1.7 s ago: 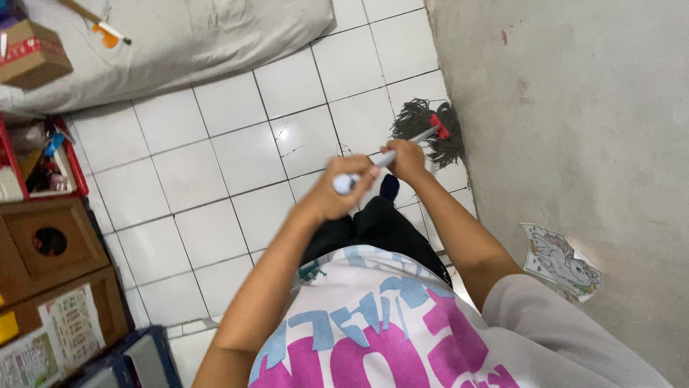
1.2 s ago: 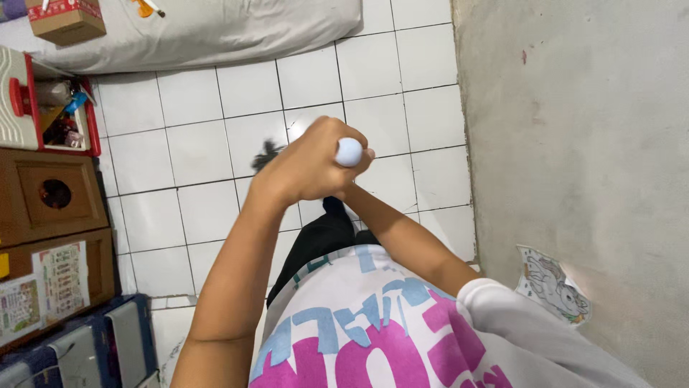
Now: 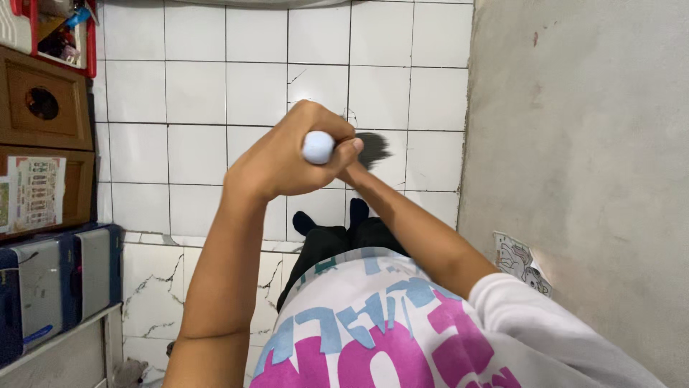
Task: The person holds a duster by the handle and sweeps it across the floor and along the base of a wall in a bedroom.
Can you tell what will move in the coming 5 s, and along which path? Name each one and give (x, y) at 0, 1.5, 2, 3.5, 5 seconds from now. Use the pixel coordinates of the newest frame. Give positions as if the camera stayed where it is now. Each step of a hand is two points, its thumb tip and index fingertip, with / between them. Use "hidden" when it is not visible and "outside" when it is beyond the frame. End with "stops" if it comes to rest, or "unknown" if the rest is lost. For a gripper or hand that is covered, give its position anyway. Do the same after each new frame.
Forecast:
string mop with pale handle, red clamp and dark gray head: (369, 149) (263, 165) (411, 151) (439, 188) (440, 191)
left hand: (355, 150)/(337, 161) (374, 178)/(341, 187) (403, 196)/(377, 201) (410, 236)/(389, 237) (400, 218)/(378, 226)
right hand: (310, 148)/(311, 145) (317, 153)/(314, 163) (381, 166)/(388, 170) (399, 189)/(404, 192) (386, 178)/(393, 186)

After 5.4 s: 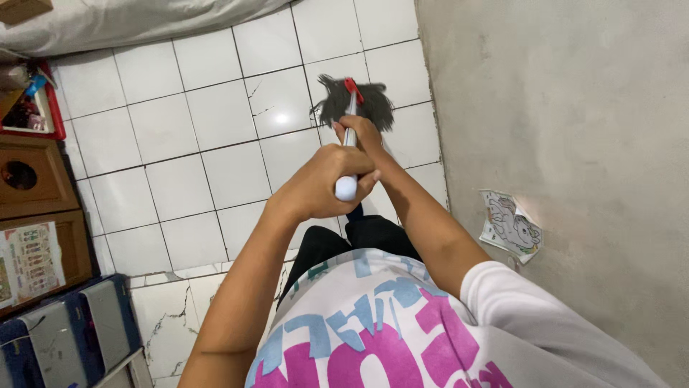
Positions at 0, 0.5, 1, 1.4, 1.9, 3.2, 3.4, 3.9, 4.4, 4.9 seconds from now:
string mop with pale handle, red clamp and dark gray head: (352, 103) (429, 166) (371, 115) (390, 120) (407, 146) (374, 224) (315, 245) (285, 261) (373, 243) (238, 272)
left hand: (375, 175)/(357, 183) (378, 146)/(365, 169) (385, 151)/(372, 161) (391, 147)/(368, 157) (375, 186)/(361, 198) (325, 318)/(319, 319) (278, 326)/(270, 334) (285, 360)/(266, 367) (306, 317)/(304, 323) (275, 357)/(263, 365)
right hand: (334, 124)/(342, 132) (378, 161)/(379, 161) (344, 145)/(352, 144) (357, 146)/(365, 146) (368, 158)/(373, 157) (340, 233)/(351, 234) (295, 246)/(302, 242) (284, 270)/(291, 264) (336, 243)/(337, 241) (257, 270)/(264, 269)

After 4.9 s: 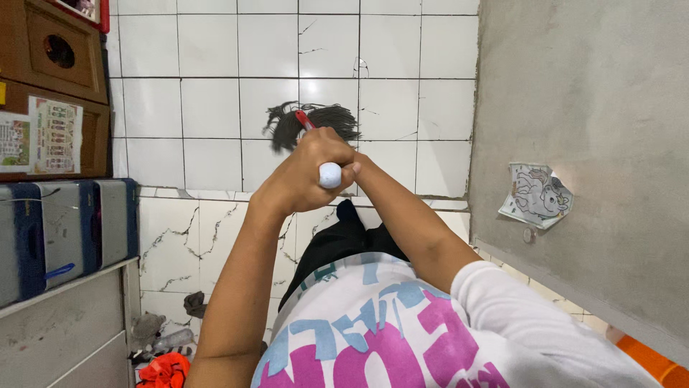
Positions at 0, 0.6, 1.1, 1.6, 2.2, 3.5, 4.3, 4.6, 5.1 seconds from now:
string mop with pale handle, red clamp and dark gray head: (306, 123) (448, 133) (314, 122) (415, 135) (379, 142) (362, 143) (417, 134) (354, 139) (362, 141)
left hand: (357, 165)/(341, 174) (403, 172)/(393, 181) (371, 168)/(356, 176) (398, 176)/(379, 183) (355, 134)/(344, 152) (376, 169)/(360, 180) (374, 188)/(366, 197) (336, 176)/(321, 189) (374, 194)/(359, 196)
right hand: (303, 155)/(309, 156) (395, 153)/(400, 155) (305, 143)/(318, 149) (379, 156)/(381, 158) (324, 146)/(326, 148) (321, 159)/(319, 158) (371, 157)/(379, 163) (315, 157)/(322, 157) (331, 164)/(333, 164)

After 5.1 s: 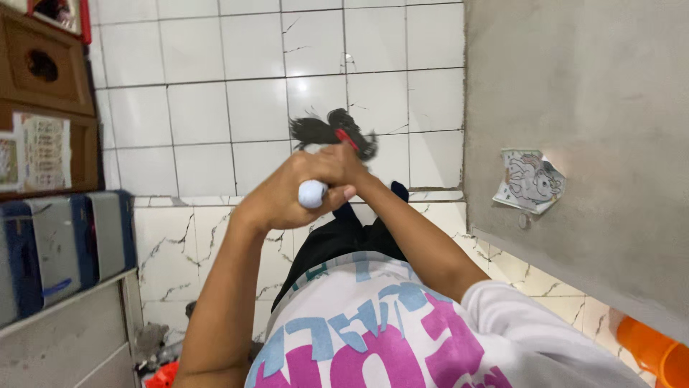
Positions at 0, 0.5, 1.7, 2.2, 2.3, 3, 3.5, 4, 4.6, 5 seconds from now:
string mop with pale handle, red clamp and dark gray head: (343, 138) (431, 147) (447, 140) (298, 139) (291, 149) (435, 165) (272, 176) (425, 205) (407, 232) (290, 243)
left hand: (352, 191)/(338, 194) (387, 191)/(376, 195) (405, 168)/(394, 176) (381, 156)/(351, 165) (386, 162)/(358, 170) (385, 176)/(376, 188) (356, 182)/(332, 197) (424, 225)/(398, 232) (395, 253)/(384, 268) (378, 255)/(366, 269)
right hand: (317, 163)/(319, 163) (384, 160)/(391, 167) (396, 149)/(402, 160) (328, 140)/(326, 151) (339, 140)/(332, 153) (387, 164)/(391, 170) (301, 177)/(298, 178) (369, 204)/(373, 199) (341, 222)/(342, 220) (314, 236)/(314, 227)

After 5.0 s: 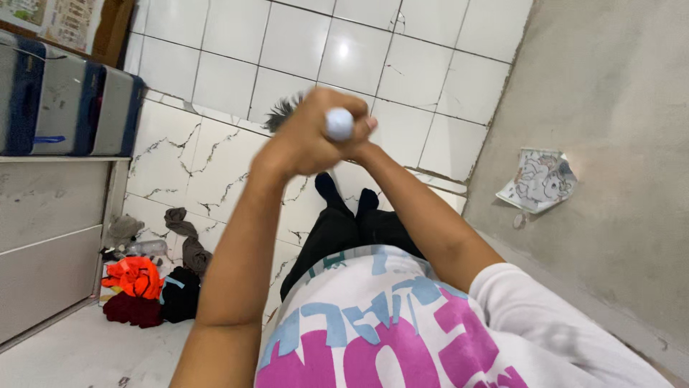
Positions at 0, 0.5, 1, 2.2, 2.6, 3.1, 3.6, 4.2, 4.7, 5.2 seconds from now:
string mop with pale handle, red clamp and dark gray head: (286, 112) (455, 173) (345, 100) (390, 130) outside outside outside outside outside outside
left hand: (372, 122)/(355, 138) (411, 142)/(403, 163) (379, 101)/(362, 113) (356, 116)/(350, 127) (212, 32)/(202, 41) outside outside outside outside outside
right hand: (311, 136)/(314, 129) (403, 170)/(409, 173) (315, 135)/(314, 114) (358, 124)/(359, 123) (245, 36)/(253, 39) outside outside outside outside outside

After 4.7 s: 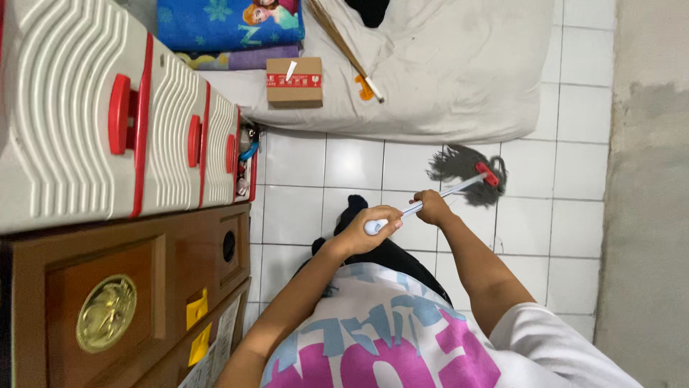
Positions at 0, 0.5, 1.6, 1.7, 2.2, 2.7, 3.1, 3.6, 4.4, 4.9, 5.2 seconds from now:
string mop with pale handle, red clamp and dark gray head: (463, 185) (325, 126) (450, 139) (444, 141) (258, 144) (310, 133) (437, 130) (246, 142) (432, 158) (326, 173) (254, 192)
left hand: (399, 224)/(396, 226) (267, 119)/(268, 140) (389, 144)/(386, 157) (379, 143)/(376, 157) (277, 100)/(271, 120) (299, 118)/(291, 134) (370, 132)/(366, 146) (274, 112)/(261, 130) (389, 164)/(380, 173) (260, 184)/(242, 198) (269, 211)/(241, 217)
right hand: (413, 205)/(413, 203) (289, 150)/(289, 150) (405, 160)/(401, 156) (399, 161)/(393, 155) (266, 148)/(259, 143) (304, 151)/(303, 145) (389, 152)/(384, 147) (270, 155)/(269, 147) (384, 171)/(390, 164) (285, 171)/(286, 170) (235, 181)/(234, 174)

